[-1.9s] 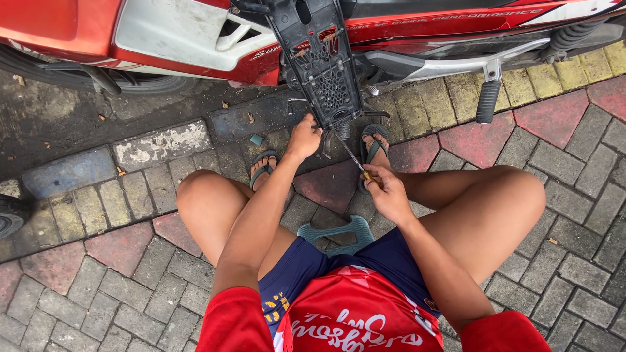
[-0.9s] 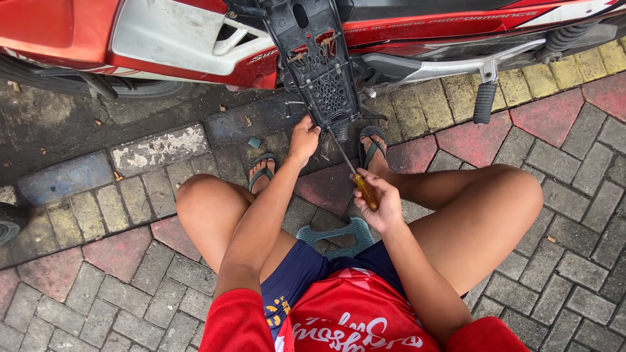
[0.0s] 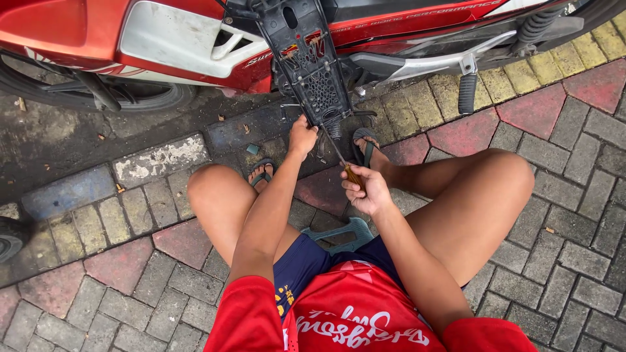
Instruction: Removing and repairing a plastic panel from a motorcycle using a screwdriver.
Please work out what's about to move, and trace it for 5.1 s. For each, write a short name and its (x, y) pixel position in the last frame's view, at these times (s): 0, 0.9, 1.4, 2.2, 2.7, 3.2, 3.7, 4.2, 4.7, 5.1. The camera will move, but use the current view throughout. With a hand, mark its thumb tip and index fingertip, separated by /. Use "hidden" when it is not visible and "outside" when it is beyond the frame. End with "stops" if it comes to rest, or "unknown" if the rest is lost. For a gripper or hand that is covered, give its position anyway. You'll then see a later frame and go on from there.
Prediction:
black plastic carrier panel with metal brackets: (307, 61) (298, 61) (300, 57) (298, 64) (296, 62) (298, 78) (284, 102) (292, 96) (296, 88) (317, 84)
yellow-handled screwdriver: (344, 164) (342, 160) (343, 162) (341, 162) (346, 161) (396, 126) (340, 125) (339, 124) (342, 116) (366, 103)
left hand: (317, 127)/(313, 113) (315, 123)/(314, 116) (311, 106)/(301, 99) (315, 128)/(308, 125) (316, 122)/(309, 122) (308, 118)/(306, 114) (295, 149)/(284, 125) (300, 134)/(277, 112) (283, 122)/(275, 103) (285, 129)/(280, 109)
right hand: (351, 167)/(344, 166) (350, 166)/(343, 162) (346, 167)/(342, 162) (341, 171)/(339, 164) (348, 172)/(347, 163) (374, 141)/(394, 150) (320, 141)/(320, 129) (319, 133)/(325, 128) (324, 137)/(336, 133) (344, 127)/(349, 123)

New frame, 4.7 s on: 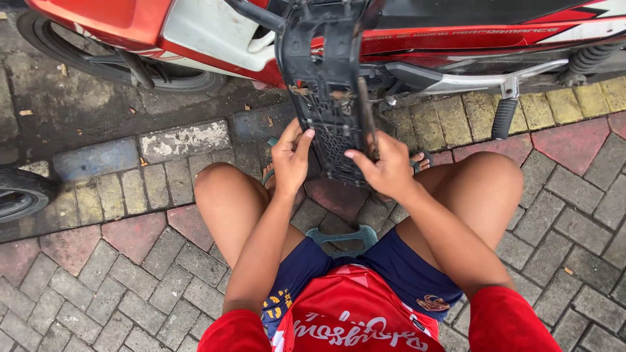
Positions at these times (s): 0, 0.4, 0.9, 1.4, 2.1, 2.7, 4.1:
black plastic carrier panel with metal brackets: (327, 98) (349, 97) (357, 86) (348, 86) (367, 97) (359, 96) (345, 109)
yellow-handled screwdriver: (370, 132) (396, 122) (406, 123) (394, 131) (406, 139) (402, 142) (390, 202)
left hand: (309, 130)/(304, 110) (310, 137)/(308, 117) (284, 55)/(265, 14) (281, 39)/(284, 23) (308, 52)/(305, 35) (294, 51)/(296, 37) (289, 48)/(293, 40)
right hand: (348, 151)/(361, 148) (370, 143)/(376, 140) (372, 149)/(383, 141) (371, 148)/(392, 152) (373, 159)/(384, 157) (372, 160)/(383, 155) (369, 184)/(384, 171)

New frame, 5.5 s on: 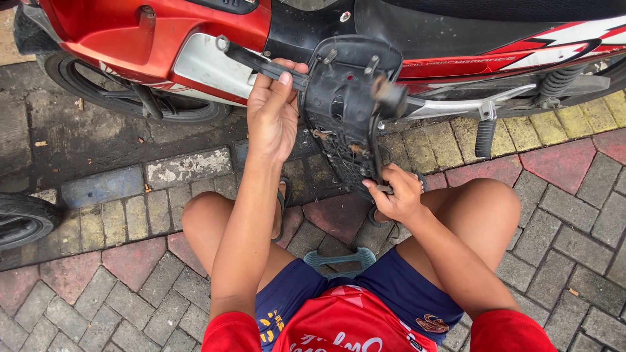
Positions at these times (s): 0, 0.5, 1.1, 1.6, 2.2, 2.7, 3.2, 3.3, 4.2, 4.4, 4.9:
black plastic carrier panel with metal brackets: (344, 119) (347, 125) (347, 137) (334, 130) (327, 112) (338, 139) (323, 188) (318, 189) (303, 159) (307, 160) (319, 164)
yellow-handled screwdriver: (383, 188) (402, 180) (406, 159) (388, 157) (373, 185) (360, 208) (355, 208) (350, 210) (344, 207) (352, 194) (367, 180)
left hand: (287, 77)/(290, 66) (299, 90)/(288, 69) (331, 144)/(327, 112) (317, 150)/(301, 143) (342, 168)/(336, 160) (276, 147)/(256, 111) (293, 183)/(298, 178) (289, 186)/(300, 180) (281, 145)/(290, 144) (277, 138)/(291, 143) (282, 138)/(294, 136)
right hand: (366, 183)/(380, 179) (377, 182)/(385, 178) (378, 170)/(373, 171) (361, 165)/(365, 169) (343, 177)/(353, 174) (355, 183)/(366, 178) (353, 212)/(355, 194) (351, 212)/(354, 195) (339, 197)/(346, 192) (341, 194)/(350, 196) (350, 192)/(357, 197)

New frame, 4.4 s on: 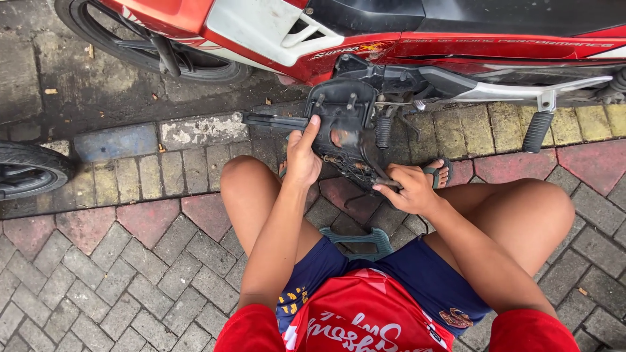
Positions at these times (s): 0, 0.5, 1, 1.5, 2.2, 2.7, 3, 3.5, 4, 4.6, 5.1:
black plastic carrier panel with metal brackets: (344, 142) (356, 146) (359, 153) (363, 148) (376, 160) (386, 117) (411, 83) (377, 69) (376, 70) (361, 59) (361, 62)
yellow-handled screwdriver: (388, 182) (404, 167) (411, 158) (417, 156) (432, 165) (451, 136) (475, 103) (429, 79) (421, 85) (419, 98) (437, 110)
left hand: (315, 114)/(330, 121) (320, 115)/(333, 114) (321, 124)/(340, 106) (329, 106)/(328, 104) (367, 71)/(379, 80) (348, 90)/(356, 74) (358, 172)/(361, 151) (365, 171)/(371, 161) (368, 137)/(366, 112) (345, 91)/(347, 78) (355, 91)/(350, 87)
right hand: (376, 181)/(385, 184) (384, 179)/(391, 184) (390, 177)/(387, 179) (392, 175)/(392, 179) (404, 189)/(406, 192) (416, 153)/(414, 154) (431, 120)/(426, 118) (404, 95)/(403, 99) (393, 104)/(401, 109) (411, 113)/(418, 104) (428, 127)/(426, 121)

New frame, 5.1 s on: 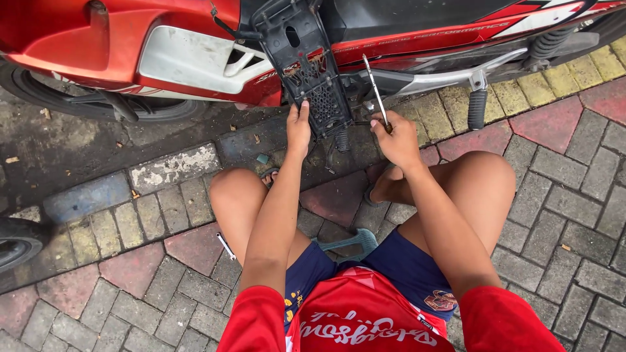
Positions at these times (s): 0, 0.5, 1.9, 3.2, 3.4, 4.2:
yellow-handled screwdriver: (380, 105) (362, 137) (349, 174) (345, 174) (346, 175) (344, 169)
left hand: (305, 101)/(302, 97) (301, 111)/(292, 108) (320, 150)/(305, 135) (312, 131)/(311, 120) stops
right hand: (376, 121)/(373, 116) (361, 165)/(357, 135) (361, 194)/(351, 173) (353, 195)/(345, 170) stops

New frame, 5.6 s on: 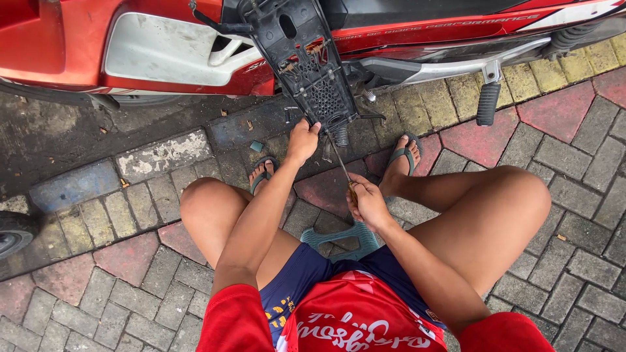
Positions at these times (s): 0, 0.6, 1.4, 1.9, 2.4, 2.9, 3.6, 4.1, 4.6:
right hand: (355, 186)/(349, 175) (353, 188)/(346, 179) (351, 189)/(346, 176) (355, 194)/(351, 172) (368, 187)/(356, 178) (356, 192)/(353, 177) (375, 184)/(356, 176) (365, 186)/(357, 185) (363, 191)/(351, 181)

